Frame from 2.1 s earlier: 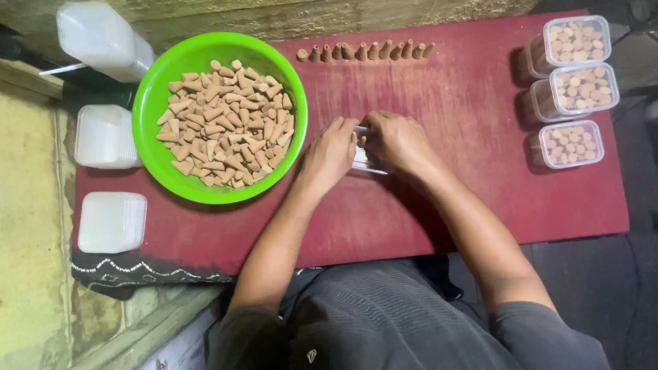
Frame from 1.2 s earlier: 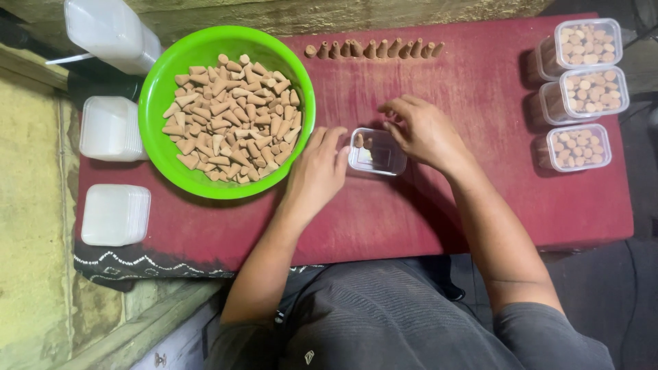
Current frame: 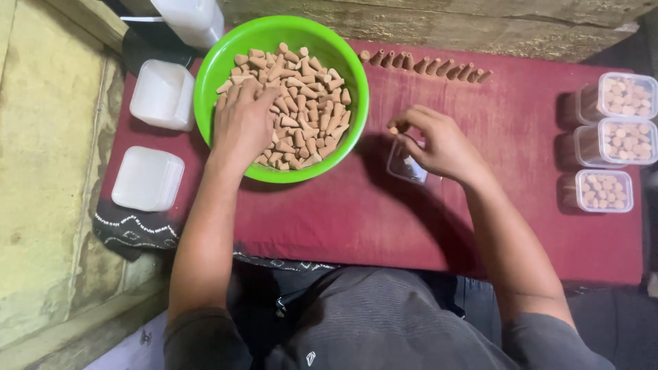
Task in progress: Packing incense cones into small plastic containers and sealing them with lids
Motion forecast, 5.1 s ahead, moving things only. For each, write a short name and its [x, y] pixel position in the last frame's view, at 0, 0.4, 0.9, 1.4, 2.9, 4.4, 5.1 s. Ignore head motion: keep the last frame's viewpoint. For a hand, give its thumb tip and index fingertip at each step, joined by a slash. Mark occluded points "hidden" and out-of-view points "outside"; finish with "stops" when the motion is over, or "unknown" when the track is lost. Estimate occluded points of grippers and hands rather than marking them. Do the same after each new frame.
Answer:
tan incense cone: [394, 131] [440, 144] hidden hidden hidden hidden hidden
left hand: [268, 116]/[275, 97] [277, 110]/[279, 103] [417, 160]/[426, 149] [417, 154]/[415, 152] [277, 76]/[286, 60] [397, 157]/[395, 151] [395, 154]/[385, 154]
right hand: [397, 138]/[394, 129] [439, 154]/[440, 142] [434, 163]/[436, 157] [427, 159]/[428, 156] [303, 91]/[305, 88] [410, 164]/[417, 160] [412, 153]/[415, 148]

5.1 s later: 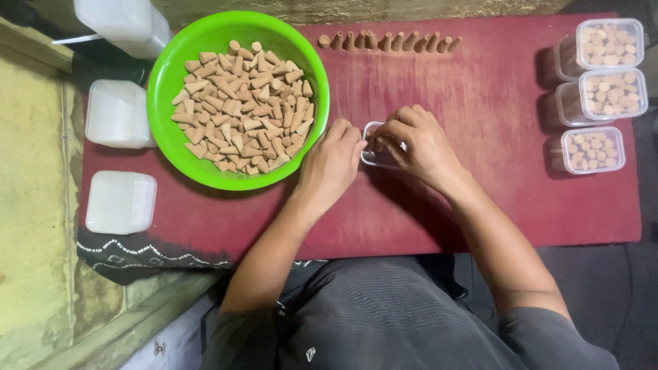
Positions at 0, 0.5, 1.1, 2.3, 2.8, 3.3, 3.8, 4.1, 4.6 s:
left hand: [365, 144]/[354, 146] [188, 123]/[203, 90] [223, 85]/[218, 72] [386, 154]/[388, 141] [386, 153]/[389, 144] [387, 155]/[386, 145] [361, 151]/[350, 158] [228, 167]/[240, 160] [198, 136]/[207, 125]
right hand: [383, 140]/[386, 135] [266, 89]/[254, 82] [335, 106]/[332, 95] [399, 158]/[404, 150] [401, 157]/[404, 153] [405, 162]/[405, 149] [396, 128]/[402, 135] [293, 107]/[290, 104] [262, 112]/[255, 96]

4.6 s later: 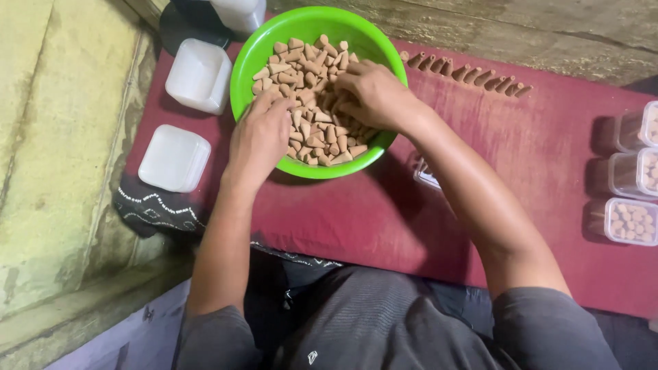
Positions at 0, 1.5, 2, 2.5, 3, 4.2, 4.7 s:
left hand: [281, 114]/[291, 106] [306, 74]/[320, 63] [288, 99]/[288, 79] [281, 99]/[277, 82] [283, 99]/[276, 85] [436, 176]/[440, 171] [427, 172]/[431, 167]
right hand: [341, 107]/[339, 90] [404, 92]/[403, 85] [324, 71]/[315, 67] [319, 64]/[312, 54] [318, 58]/[320, 59] [448, 181]/[449, 172] [438, 182]/[442, 176]

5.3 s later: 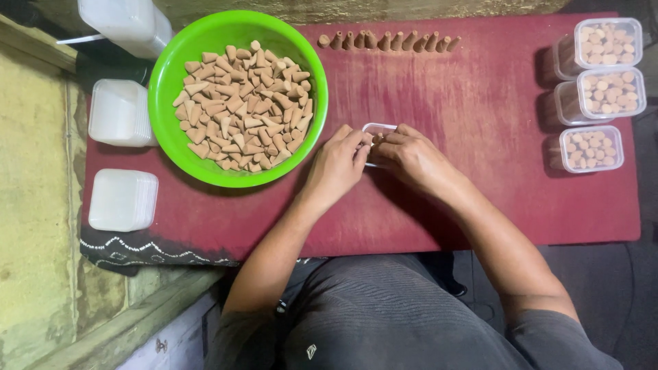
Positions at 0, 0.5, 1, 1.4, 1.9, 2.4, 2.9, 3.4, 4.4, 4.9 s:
tan incense cone: hidden hidden hidden hidden [246, 75] [260, 63] [271, 59] [261, 70] [282, 72] [282, 76]
left hand: [365, 150]/[367, 147] [241, 158]/[250, 146] [187, 162]/[190, 132] [157, 157]/[153, 118] [196, 154]/[198, 153] [201, 125]/[211, 115] [208, 142]/[231, 123] [210, 112]/[207, 105] [211, 111]/[230, 78] [235, 109]/[233, 99]
right hand: [373, 165]/[379, 160] [332, 131]/[341, 130] [228, 143]/[228, 123] [207, 150]/[185, 132] [264, 70]/[247, 70] [275, 64]/[262, 55] [277, 65]/[261, 47] [268, 73]/[252, 38] [283, 77]/[277, 64] [280, 81]/[275, 68]

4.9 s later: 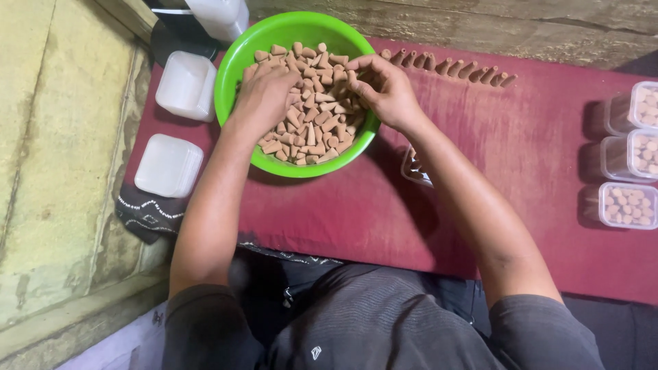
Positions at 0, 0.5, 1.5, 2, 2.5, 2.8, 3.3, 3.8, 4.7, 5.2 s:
tan incense cone: [353, 78] [347, 82] [455, 153] hidden hidden hidden hidden hidden hidden hidden
tan incense cone: hidden [319, 87] [417, 137] hidden hidden hidden hidden hidden hidden hidden
left hand: [296, 101]/[296, 92] [314, 92]/[319, 80] [414, 143]/[420, 129] [439, 173]/[444, 167] [433, 177]/[430, 175] [429, 172]/[428, 171] [362, 147]/[369, 147] [272, 128]/[279, 111] [272, 67]/[283, 50] [271, 106]/[265, 91]
right hand: [350, 83]/[348, 70] [348, 86]/[344, 69] [454, 154]/[458, 144] [447, 182]/[451, 178] [440, 187]/[445, 184] [438, 184]/[440, 180] [417, 150]/[423, 150] [318, 72]/[295, 60] [309, 59]/[302, 54] [312, 72]/[299, 68]

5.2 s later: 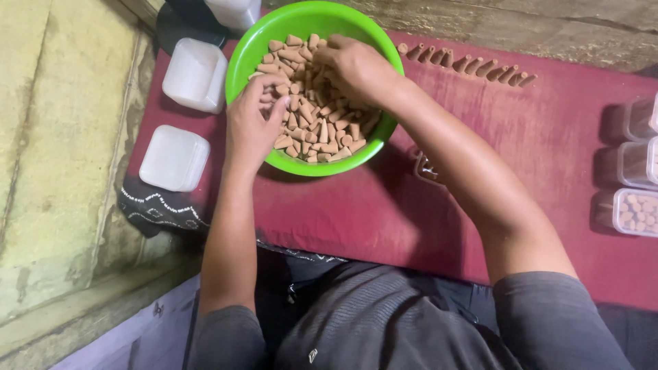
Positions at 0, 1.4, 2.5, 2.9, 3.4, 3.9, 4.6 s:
tan incense cone: [282, 90] [450, 161] hidden hidden hidden hidden hidden
left hand: [287, 100]/[282, 83] [450, 171]/[452, 158] [476, 177]/[479, 169] [469, 177]/[467, 174] [476, 164]/[473, 163] [376, 143]/[361, 156] [318, 130]/[319, 121]
right hand: [329, 64]/[316, 60] [467, 165]/[475, 159] [485, 174]/[492, 167] [485, 172]/[487, 168] [492, 169]/[492, 165] [482, 156]/[478, 151] [355, 78]/[346, 83]

